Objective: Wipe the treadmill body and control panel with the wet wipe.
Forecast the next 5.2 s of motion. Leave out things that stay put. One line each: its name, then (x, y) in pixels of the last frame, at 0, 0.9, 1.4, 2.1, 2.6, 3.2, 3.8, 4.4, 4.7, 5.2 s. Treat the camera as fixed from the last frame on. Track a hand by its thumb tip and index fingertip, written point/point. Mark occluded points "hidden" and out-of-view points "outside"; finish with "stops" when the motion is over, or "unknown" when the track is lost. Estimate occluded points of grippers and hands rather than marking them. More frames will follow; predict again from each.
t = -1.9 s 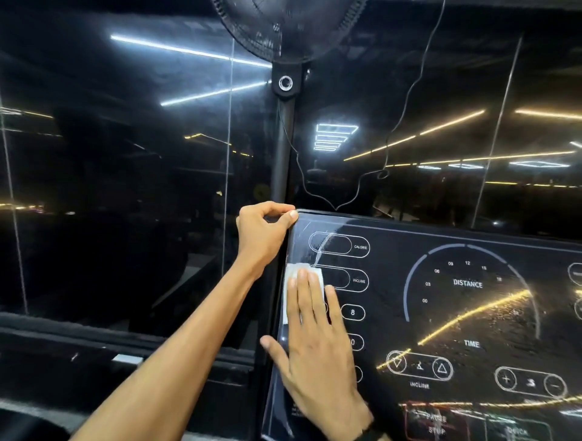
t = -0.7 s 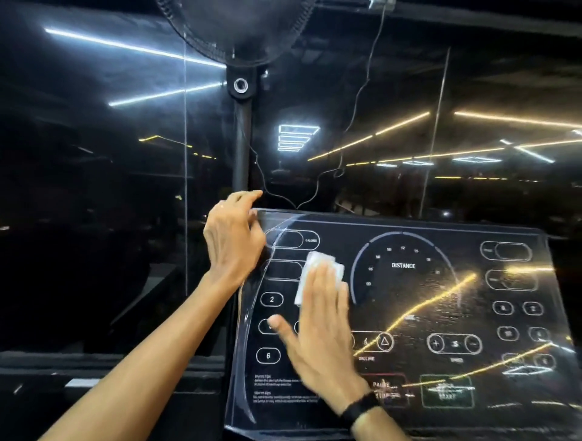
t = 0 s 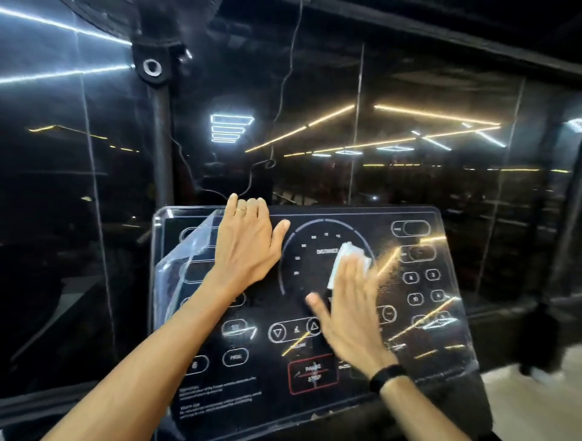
white wet wipe: (349, 264) (435, 222) (448, 253) (327, 251) (268, 258) (231, 253) (227, 280) (288, 234) (293, 295) (347, 289)
left hand: (283, 219)/(257, 216) (354, 208)/(321, 219) (356, 213)/(323, 218) (297, 215)/(261, 199) (258, 220)/(229, 203) (233, 216)/(215, 201) (217, 212)/(215, 200) (230, 215)/(214, 199) (257, 219)/(233, 201) (339, 217)/(312, 198)
right hand: (313, 292)/(350, 254) (413, 245)/(426, 214) (425, 272)/(442, 244) (291, 294)/(322, 243) (224, 310)/(262, 247) (165, 328)/(205, 254) (186, 347)/(218, 268) (244, 270)/(286, 227) (261, 353)/(289, 284) (320, 333)/(342, 277)

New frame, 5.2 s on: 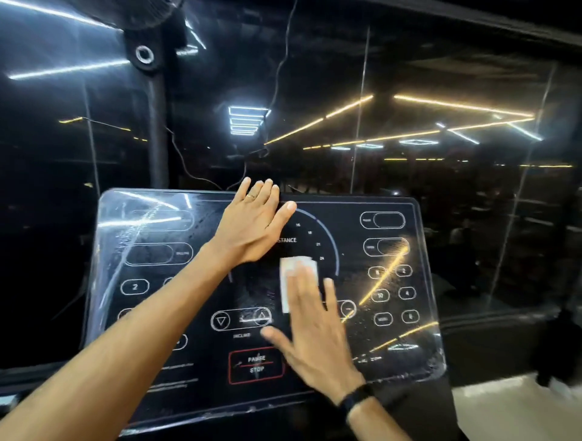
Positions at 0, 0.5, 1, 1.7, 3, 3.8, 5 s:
white wet wipe: (298, 280) (316, 272) (374, 282) (354, 268) (324, 255) (315, 306) (312, 293)
left hand: (288, 203)/(273, 184) (331, 212)/(304, 186) (349, 228)/(311, 189) (344, 232)/(310, 189) (254, 204)/(230, 185) (184, 223)/(167, 186) (163, 225)/(147, 186)
right hand: (262, 324)/(295, 268) (281, 314)/(310, 260) (332, 307)/(373, 274) (319, 298)/(354, 256) (289, 283)/(324, 245) (269, 339)/(316, 302) (266, 318)/(315, 287)

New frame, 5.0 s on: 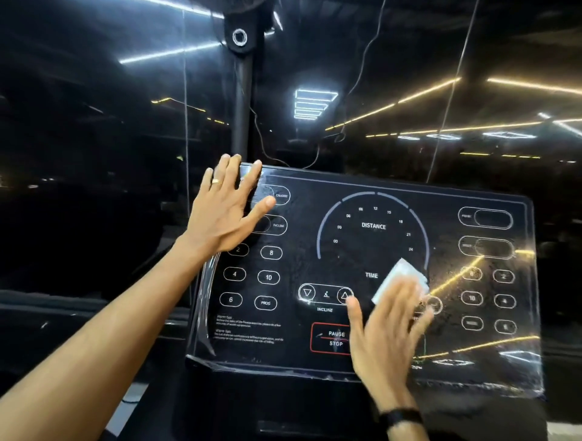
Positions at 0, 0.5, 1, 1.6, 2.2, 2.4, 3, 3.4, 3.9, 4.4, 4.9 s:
white wet wipe: (400, 283) (282, 310) (234, 275) (213, 286) (232, 304) (270, 360) (309, 361) (312, 279) (408, 284) (457, 327) (460, 354)
left hand: (268, 197)/(255, 161) (266, 193)/(253, 161) (264, 190)/(253, 161) (264, 190)/(253, 163) (270, 192)/(253, 163) (271, 193)/(252, 162) (303, 188)/(268, 161) (326, 191)/(287, 163) (339, 191)/(292, 161) (370, 204)/(326, 165) (431, 213)/(379, 171)
right hand: (352, 298)/(402, 278) (235, 364)/(278, 304) (187, 327)/(232, 265) (167, 344)/(212, 282) (177, 368)/(228, 299) (215, 418)/(271, 358) (259, 406)/(307, 354) (260, 319)/(309, 271) (355, 300)/(408, 274) (406, 337)/(459, 318) (410, 374)/(449, 351)

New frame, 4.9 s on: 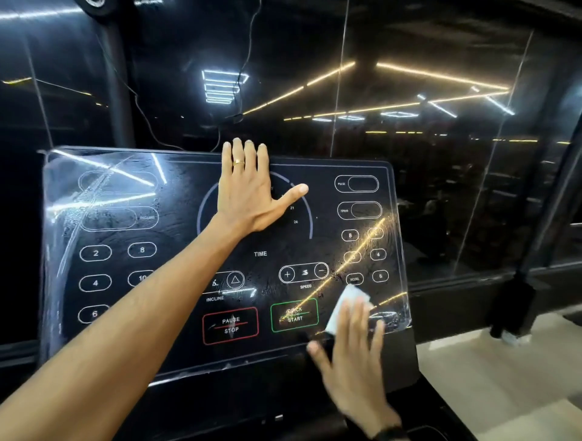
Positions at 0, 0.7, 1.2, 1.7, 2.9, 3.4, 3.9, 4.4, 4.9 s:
white wet wipe: (348, 308) (397, 273) (402, 300) (375, 314) (340, 298) (232, 353) (72, 385) (148, 382) (339, 350)
left hand: (304, 184)/(257, 147) (306, 188)/(261, 160) (304, 187)/(261, 160) (302, 186)/(259, 158) (252, 208)/(215, 161) (125, 327)/(85, 287) outside (123, 382)/(69, 340) (294, 362)/(267, 316)
right hand: (307, 338)/(342, 308) (356, 284)/(395, 268) (355, 309)/(397, 292) (333, 334)/(371, 307) (299, 325)/(335, 292) (204, 409)/(223, 344) outside/(57, 385) outside/(136, 385) (331, 404)/(330, 343)

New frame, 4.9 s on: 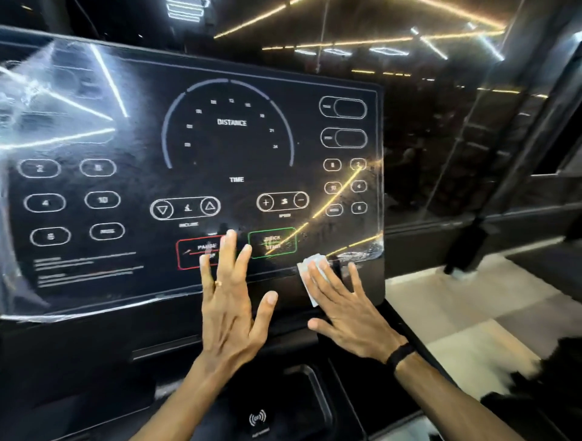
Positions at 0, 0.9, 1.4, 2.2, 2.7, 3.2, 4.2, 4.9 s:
white wet wipe: (315, 275) (378, 270) (353, 290) (201, 328) (173, 324) (142, 319) (358, 306) (155, 372)
left hand: (271, 283)/(244, 241) (295, 284)/(271, 243) (285, 284)/(261, 243) (153, 311)/(119, 282) outside (88, 331)/(37, 303) (259, 309)/(240, 276) (96, 356)/(61, 320)
right hand: (305, 320)/(306, 270) (374, 278)/(377, 265) (348, 286)/(355, 291) (205, 320)/(206, 316) (43, 379)/(47, 375) (135, 299)/(149, 305) (355, 302)/(358, 304) (169, 355)/(166, 366)

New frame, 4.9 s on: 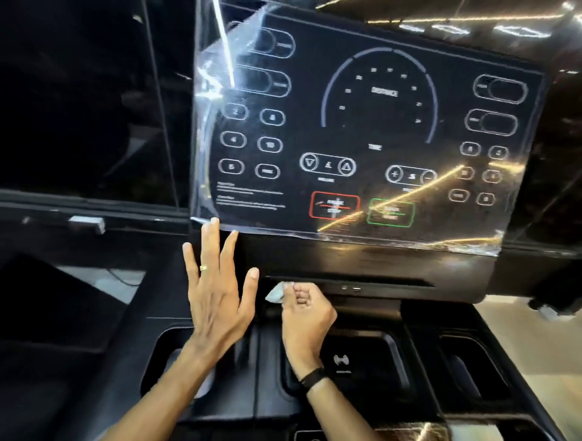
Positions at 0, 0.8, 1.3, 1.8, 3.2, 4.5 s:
white wet wipe: (277, 293) (194, 272) (266, 323) (249, 427) outside outside
left hand: (251, 264)/(230, 231) (162, 282)/(131, 244) (241, 304)/(229, 279) (211, 427)/(204, 399) outside/(291, 396) outside/(252, 402)
right hand: (288, 284)/(287, 291) (186, 262)/(194, 274) (267, 315)/(271, 317) (249, 397)/(244, 389) outside/(399, 433) outside

